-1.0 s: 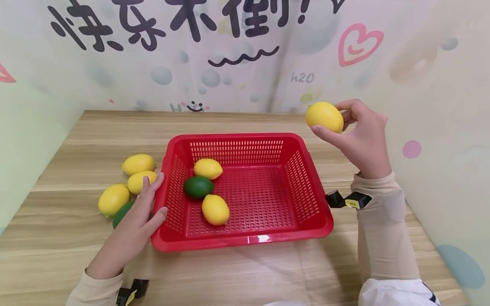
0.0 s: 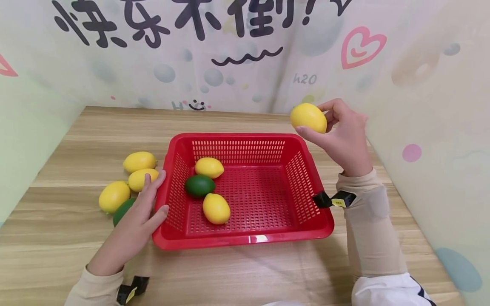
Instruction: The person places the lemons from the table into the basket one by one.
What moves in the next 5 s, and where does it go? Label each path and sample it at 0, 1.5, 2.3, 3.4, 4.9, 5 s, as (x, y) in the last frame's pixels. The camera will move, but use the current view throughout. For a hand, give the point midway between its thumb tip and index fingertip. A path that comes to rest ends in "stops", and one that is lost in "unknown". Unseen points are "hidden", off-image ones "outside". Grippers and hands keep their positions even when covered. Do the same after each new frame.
yellow lemon: (309, 119) (273, 127) (258, 136) (240, 157) (230, 183) (230, 184)
right hand: (306, 120) (271, 127) (255, 138) (236, 160) (229, 185) (228, 186)

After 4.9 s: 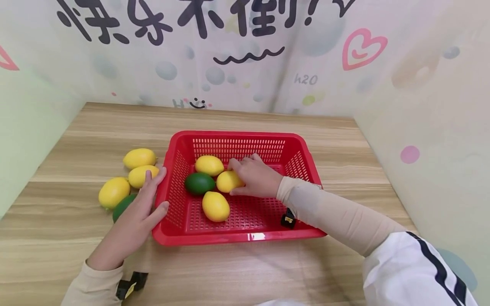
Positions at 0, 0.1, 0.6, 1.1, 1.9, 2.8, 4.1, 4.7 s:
dark green lemon: (124, 209) (124, 209) (124, 209) (124, 209) (124, 209) (124, 209) (131, 209) (136, 212)
right hand: (229, 183) (228, 184) (229, 183) (239, 168) (295, 154) (312, 180) (313, 183) (314, 184)

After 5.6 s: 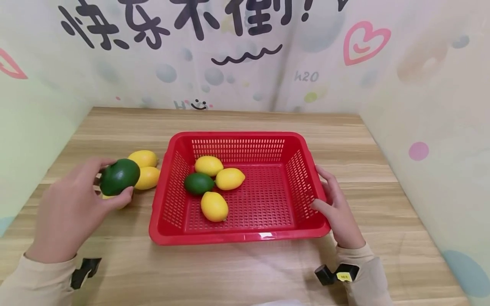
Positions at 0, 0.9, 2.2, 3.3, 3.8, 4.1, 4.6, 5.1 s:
dark green lemon: (119, 177) (151, 151) (190, 138) (229, 146) (235, 148) (237, 152) (239, 155) (242, 158)
left hand: (123, 179) (156, 155) (194, 142) (231, 150) (238, 155) (240, 159) (240, 162) (245, 162)

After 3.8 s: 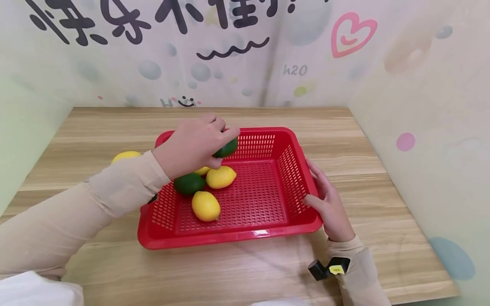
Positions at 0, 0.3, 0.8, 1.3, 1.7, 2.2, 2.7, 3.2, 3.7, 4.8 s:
dark green lemon: (224, 145) (226, 149) (229, 152) (232, 156) (237, 159) (240, 160) (241, 162) (233, 163) stops
left hand: (228, 152) (230, 157) (230, 160) (235, 160) (239, 164) (241, 164) (244, 163) (242, 163) (244, 155) (185, 134)

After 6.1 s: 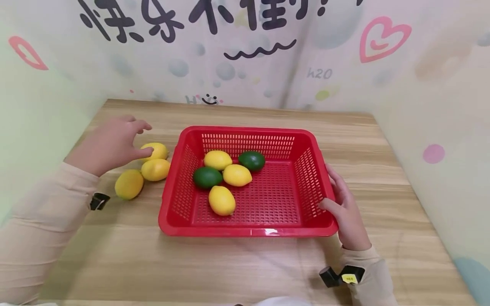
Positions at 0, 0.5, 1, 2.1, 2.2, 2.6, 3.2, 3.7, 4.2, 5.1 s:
yellow lemon: (129, 184) (129, 184) (129, 184) (129, 182) (128, 182) (122, 177) (115, 153) (130, 139) (149, 132) (186, 126)
left hand: (150, 142) (135, 158) (134, 175) (130, 184) (129, 184) (123, 177) (118, 154) (132, 139) (148, 130) (184, 121)

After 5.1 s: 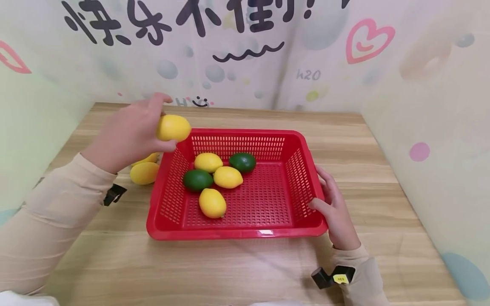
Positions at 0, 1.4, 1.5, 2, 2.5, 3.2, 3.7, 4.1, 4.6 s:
yellow lemon: (173, 128) (216, 140) (216, 141) (224, 146) (237, 145) (250, 154) (255, 155) (259, 155) (264, 157)
left hand: (172, 124) (216, 141) (216, 143) (224, 149) (236, 147) (250, 155) (258, 157) (261, 156) (266, 158)

